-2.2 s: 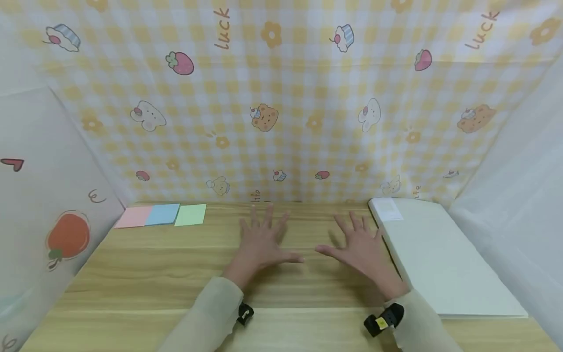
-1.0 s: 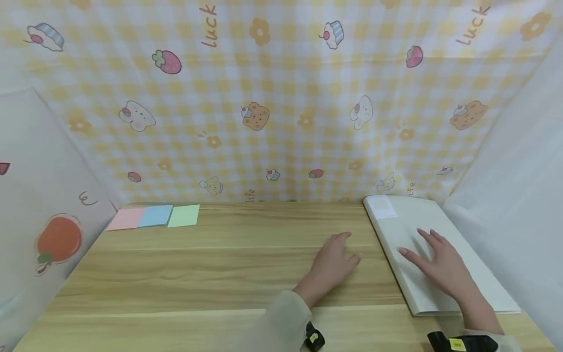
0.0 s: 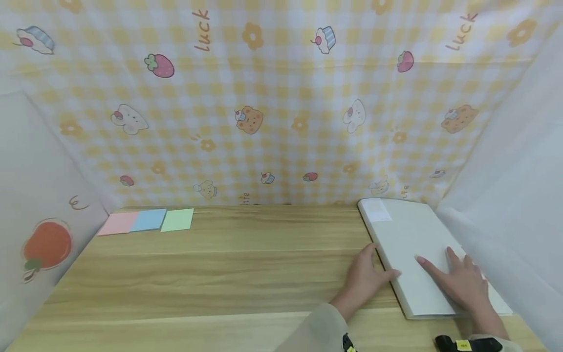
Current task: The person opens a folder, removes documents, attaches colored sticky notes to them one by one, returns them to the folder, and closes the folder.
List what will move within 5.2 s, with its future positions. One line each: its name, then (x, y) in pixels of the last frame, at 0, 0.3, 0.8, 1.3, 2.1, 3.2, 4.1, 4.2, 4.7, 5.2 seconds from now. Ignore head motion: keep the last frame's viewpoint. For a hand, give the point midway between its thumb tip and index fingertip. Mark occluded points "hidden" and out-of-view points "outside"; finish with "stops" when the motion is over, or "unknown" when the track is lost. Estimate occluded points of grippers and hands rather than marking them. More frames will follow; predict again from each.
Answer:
pale cream clip folder: (424, 252) (424, 253) (416, 255) (402, 258) (377, 263) (336, 269) (302, 270) stops
left hand: (388, 257) (396, 261) (386, 258) (371, 255) (344, 260) (304, 265) (269, 268) (266, 268) (278, 281) (300, 315)
right hand: (439, 255) (434, 258) (424, 262) (406, 266) (380, 271) (345, 282) (312, 283) (308, 283) (306, 281) (309, 277)

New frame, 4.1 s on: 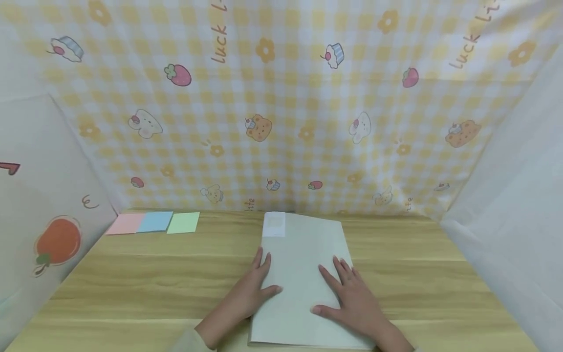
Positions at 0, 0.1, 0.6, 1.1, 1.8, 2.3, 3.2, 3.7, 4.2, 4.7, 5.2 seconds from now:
pale cream clip folder: (306, 275) (305, 274) (303, 274) (303, 275) (303, 275) (303, 269) (280, 260) (244, 278) stops
left hand: (273, 273) (270, 273) (282, 286) (303, 320) (301, 317) (291, 305) (249, 297) (207, 298) (186, 333) (190, 302) (167, 310)
right hand: (315, 289) (312, 289) (309, 287) (312, 283) (342, 263) unknown

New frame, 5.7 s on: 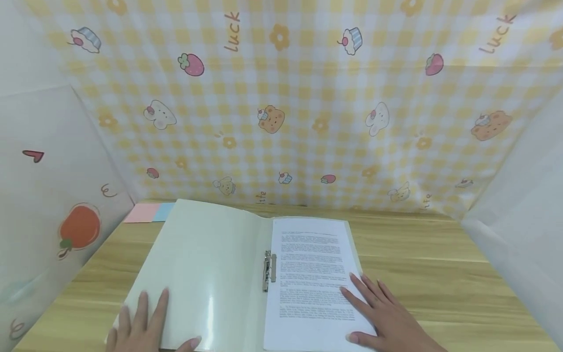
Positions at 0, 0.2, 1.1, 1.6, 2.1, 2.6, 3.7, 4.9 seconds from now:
left hand: (176, 314) (176, 323) (196, 320) (215, 316) (251, 316) (264, 318) (269, 324) (264, 299)

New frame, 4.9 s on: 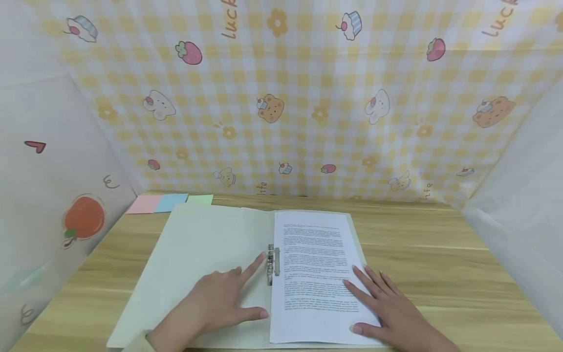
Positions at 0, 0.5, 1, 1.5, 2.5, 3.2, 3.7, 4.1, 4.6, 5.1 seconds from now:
pale cream clip folder: (257, 268) (258, 271) (259, 273) (259, 273) (254, 274) (252, 273) (256, 271) (256, 273) (265, 276) (274, 278)
stack of white printed documents: (318, 271) (318, 271) (318, 271) (318, 271) (319, 274) (329, 275) (336, 272) (349, 273) (363, 270) (358, 264)
left hand: (265, 286) (261, 259) (264, 243) (265, 244) (226, 269) (214, 278) (225, 282) (227, 282) unknown
right hand: (346, 306) (347, 307) (347, 306) (347, 306) (346, 302) (356, 291) (364, 271) (376, 267) (393, 261) (392, 259)

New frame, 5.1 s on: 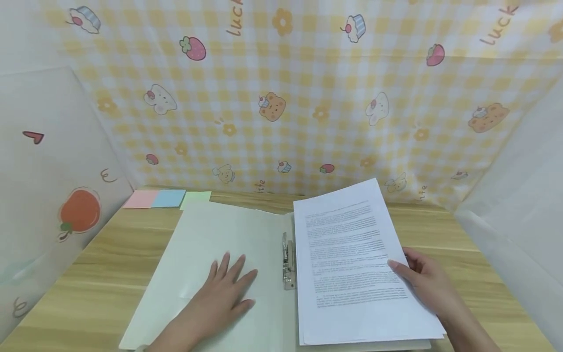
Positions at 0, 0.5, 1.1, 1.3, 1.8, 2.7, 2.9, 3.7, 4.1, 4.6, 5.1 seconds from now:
pale cream clip folder: (274, 274) (277, 274) (253, 262) (239, 257) (239, 257) (351, 271) (355, 271) (350, 270) (353, 266) (358, 265) (382, 263)
stack of white printed documents: (355, 262) (349, 267) (327, 271) (318, 272) (299, 271) (281, 263) (283, 261) (261, 254) (275, 264) (272, 267) (273, 271)
left hand: (250, 289) (261, 297) (273, 283) (274, 276) (258, 272) (241, 258) (242, 257) (223, 250) (236, 260) (233, 258) (233, 266)
right hand: (388, 258) (384, 258) (364, 265) (355, 267) (345, 274) (318, 327) (326, 328) (367, 315) (338, 319) (337, 313) (366, 306)

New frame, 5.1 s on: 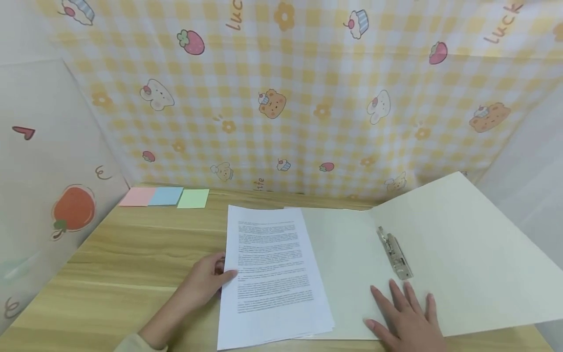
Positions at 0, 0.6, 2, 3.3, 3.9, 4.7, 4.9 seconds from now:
pale cream clip folder: (384, 264) (409, 257) (456, 254) (461, 256) stops
stack of white printed documents: (272, 271) (277, 271) hidden (294, 262) stops
right hand: (366, 307) (390, 298) (431, 285) (394, 281) (325, 275) (318, 276) (318, 276)

